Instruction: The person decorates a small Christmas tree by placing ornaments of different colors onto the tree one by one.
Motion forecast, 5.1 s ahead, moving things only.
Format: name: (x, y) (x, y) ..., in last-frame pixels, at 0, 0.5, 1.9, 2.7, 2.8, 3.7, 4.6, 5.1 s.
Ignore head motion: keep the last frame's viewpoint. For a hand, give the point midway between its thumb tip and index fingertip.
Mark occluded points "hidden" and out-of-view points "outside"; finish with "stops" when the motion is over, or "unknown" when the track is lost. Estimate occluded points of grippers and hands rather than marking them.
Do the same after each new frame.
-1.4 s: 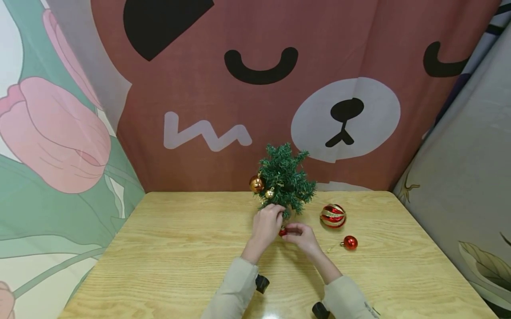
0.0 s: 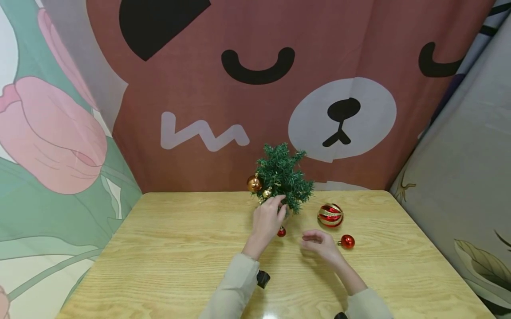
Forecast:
right hand: (305, 239) (317, 239) (345, 234) (351, 234) (352, 234) (351, 237) (349, 240) (346, 236)

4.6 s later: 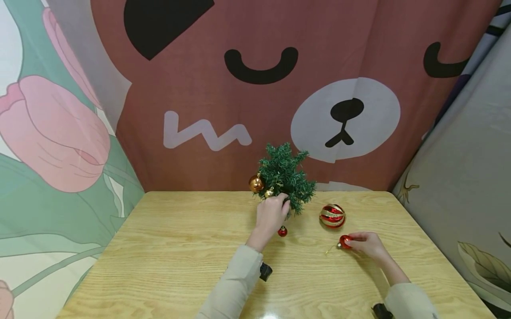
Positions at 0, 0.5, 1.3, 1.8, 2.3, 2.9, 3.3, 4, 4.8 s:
medium shiny red ball ornament: (346, 242) (344, 238) (338, 229) (334, 224) (329, 219) (321, 211) (317, 207) (313, 206) (310, 205)
right hand: (351, 241) (348, 237) (341, 227) (339, 223) (333, 217) (325, 209) (321, 205) (316, 202) (316, 201)

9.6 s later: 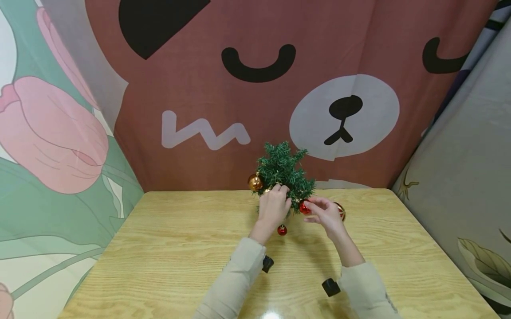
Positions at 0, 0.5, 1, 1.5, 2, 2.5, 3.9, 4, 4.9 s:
left hand: (292, 194) (293, 194) (294, 193) (294, 193) (292, 186) (288, 174) (286, 163) stops
right hand: (308, 203) (307, 207) (307, 207) (313, 206) (317, 208) (320, 213) (341, 212) stops

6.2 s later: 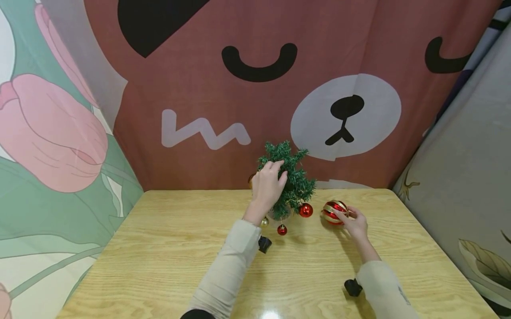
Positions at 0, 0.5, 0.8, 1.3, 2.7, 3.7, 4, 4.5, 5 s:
large red and gold striped ornament: (335, 213) (336, 208) (336, 202) (337, 196) (331, 184) (322, 180) (322, 180) (321, 182) (317, 181)
left hand: (288, 166) (288, 166) (288, 167) (288, 167) (289, 168) (291, 172) (295, 173) stops
right hand: (346, 209) (347, 206) (348, 202) (348, 196) (344, 183) (336, 182) (335, 182) (334, 183) (330, 182)

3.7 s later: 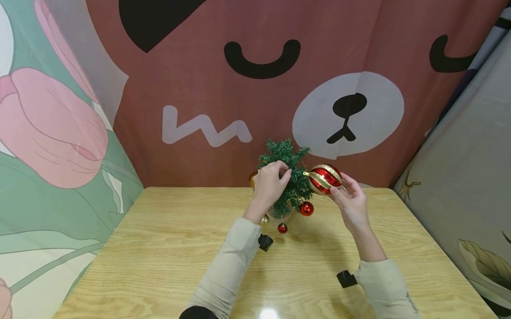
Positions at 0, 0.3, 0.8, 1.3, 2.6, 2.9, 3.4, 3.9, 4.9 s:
large red and gold striped ornament: (324, 179) (324, 179) (322, 181) (319, 180) (314, 187) (311, 190) (309, 190) (309, 191) (303, 186)
left hand: (293, 170) (296, 171) (299, 171) (300, 171) (300, 165) (301, 164) (301, 164) (302, 164) (297, 162)
right hand: (338, 181) (337, 181) (336, 182) (332, 181) (325, 186) (322, 188) (326, 182) (309, 168) (301, 162)

